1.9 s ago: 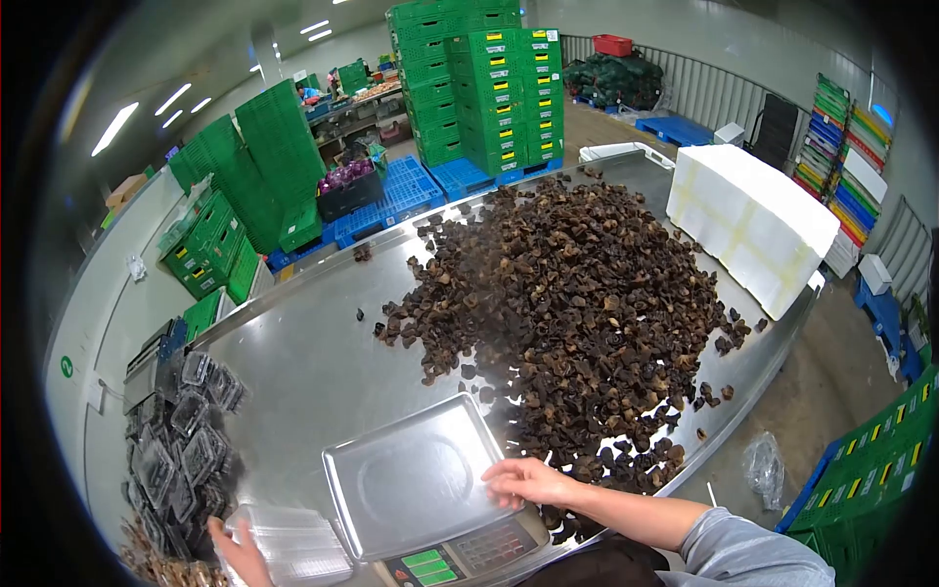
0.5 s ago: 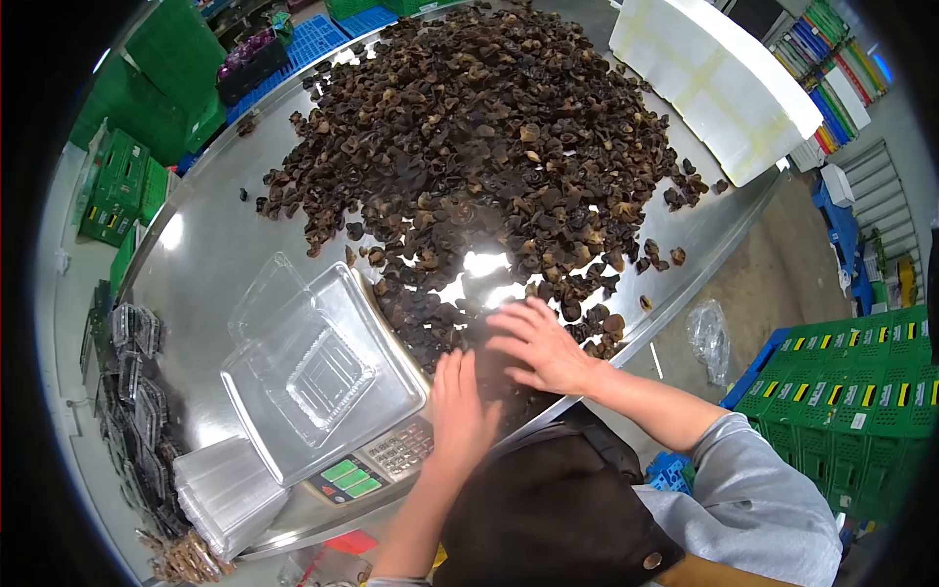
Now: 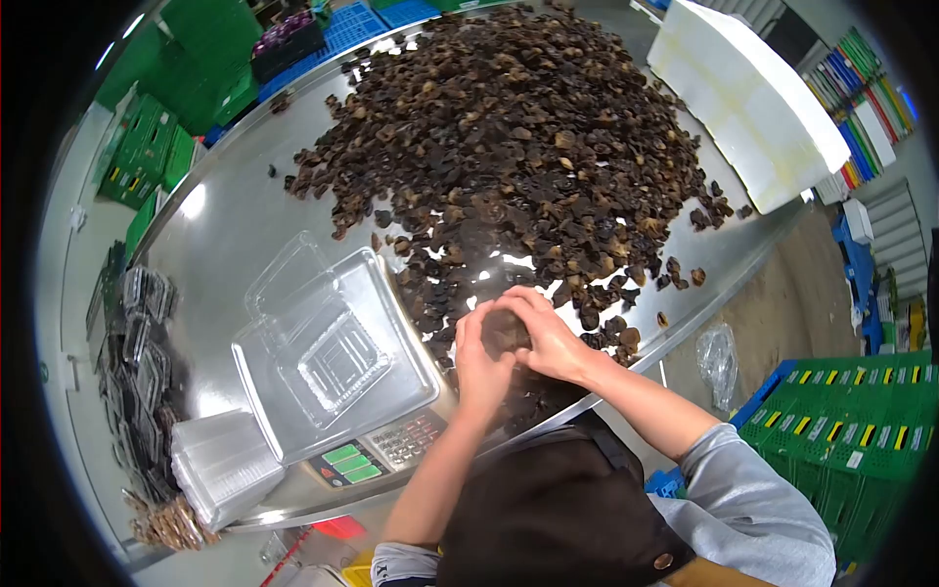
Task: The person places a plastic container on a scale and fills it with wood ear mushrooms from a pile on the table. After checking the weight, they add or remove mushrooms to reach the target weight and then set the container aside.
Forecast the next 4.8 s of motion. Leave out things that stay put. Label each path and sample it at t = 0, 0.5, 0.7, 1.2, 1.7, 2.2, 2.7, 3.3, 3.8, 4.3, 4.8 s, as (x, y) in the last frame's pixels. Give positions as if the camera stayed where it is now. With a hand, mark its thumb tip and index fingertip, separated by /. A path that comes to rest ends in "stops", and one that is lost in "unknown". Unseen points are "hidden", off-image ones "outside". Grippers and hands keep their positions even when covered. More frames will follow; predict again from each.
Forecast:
clear plastic clamshell container: (329, 345) (329, 345) (329, 345) (329, 345) (329, 345) (329, 345) (329, 345) (345, 365) (128, 412) hidden hidden
handful of wood ear mushrooms: (505, 332) (321, 374) (317, 371) (303, 383) (303, 383) (303, 383) (303, 383) (307, 381) (117, 424) hidden hidden
small pinch of wood ear mushrooms: hidden hidden hidden (485, 294) (300, 353) hidden hidden hidden hidden hidden hidden
left hand: (503, 354)/(488, 304) (333, 391)/(298, 351) (337, 396)/(292, 360) (274, 442)/(250, 425) (283, 436)/(263, 417) (272, 439)/(258, 425) (270, 442)/(283, 435) (319, 425)/(317, 422) (148, 467)/(150, 456) (206, 471)/(212, 486) (190, 469)/(203, 480)
right hand: (519, 350)/(497, 305) (349, 377)/(302, 351) (348, 359)/(311, 345) (496, 300)/(477, 295) (346, 379)/(300, 352) (342, 359)/(337, 340) (330, 276)/(343, 259) (386, 358)/(384, 343) (374, 368)/(368, 364) (411, 438)/(403, 432) (461, 435)/(452, 431)

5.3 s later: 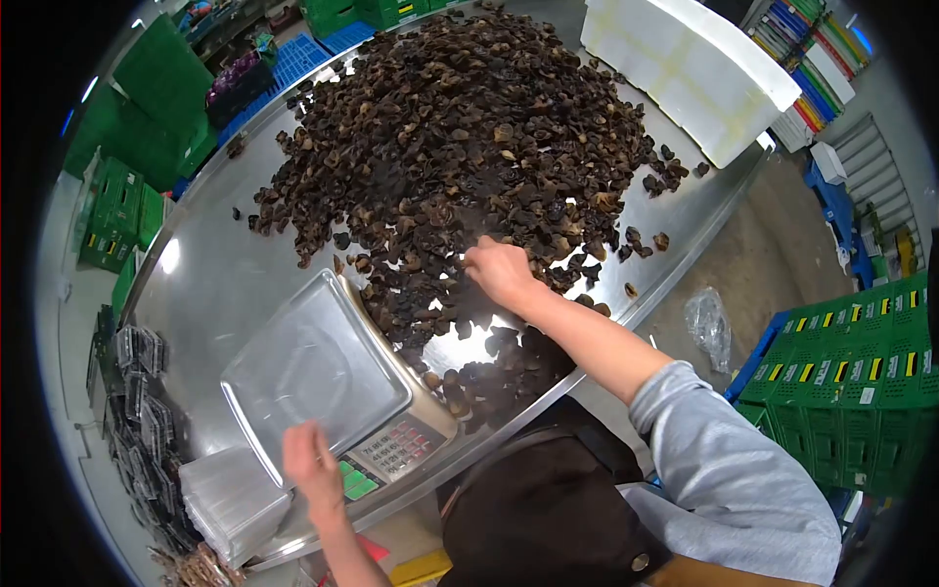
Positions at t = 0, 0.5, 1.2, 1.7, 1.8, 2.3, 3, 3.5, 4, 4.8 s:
clear plastic clamshell container: (293, 382) (307, 356) stops
handful of wood ear mushrooms: hidden hidden hidden (472, 307) (469, 307) (303, 392) (319, 379) stops
small pinch of wood ear mushrooms: hidden hidden hidden hidden hidden hidden (446, 326) (340, 321) hidden hidden
left hand: (312, 444)/(305, 431) (390, 430)/(386, 419) (470, 346)/(448, 306) (487, 323)/(458, 279) (483, 324)/(453, 282) (326, 413)/(282, 376) (284, 443)/(246, 416) (321, 404)/(272, 369) (298, 423)/(248, 402) (278, 448)/(272, 441)
right hand: (472, 269)/(475, 265) (618, 241)/(618, 245) (614, 241)/(609, 212) (489, 323)/(465, 276) (486, 323)/(456, 280) (328, 408)/(284, 376) (448, 331)/(438, 317) (343, 331)/(332, 318) (378, 334)/(373, 307) (299, 293)/(305, 271)

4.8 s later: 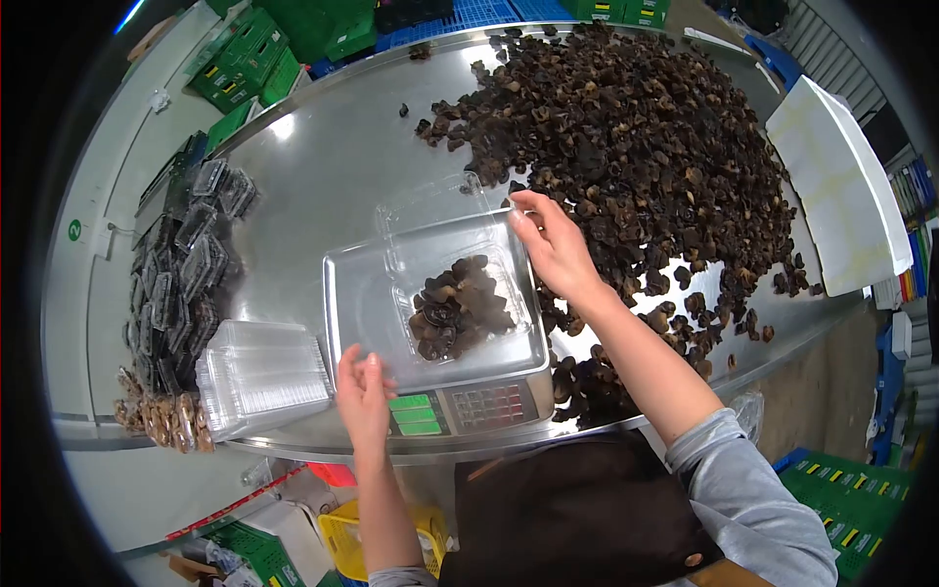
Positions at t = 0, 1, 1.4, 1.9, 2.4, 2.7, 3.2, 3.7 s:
single wood ear mushroom piece: hidden (439, 332) (381, 368) (389, 379) (486, 377) hidden hidden hidden
left hand: (375, 356)/(365, 345) (451, 339)/(446, 338) (365, 364)/(370, 359) (373, 378)/(374, 371) (475, 370)/(478, 363) (442, 385)/(450, 374) (476, 393)/(479, 384) (435, 405)/(435, 395)
right hand: (506, 220)/(510, 202) (573, 325)/(579, 311) (562, 326)/(567, 309) (521, 310)/(530, 293) (494, 380)/(480, 354) (730, 275)/(717, 277) (714, 262)/(719, 262) (800, 231)/(792, 227)

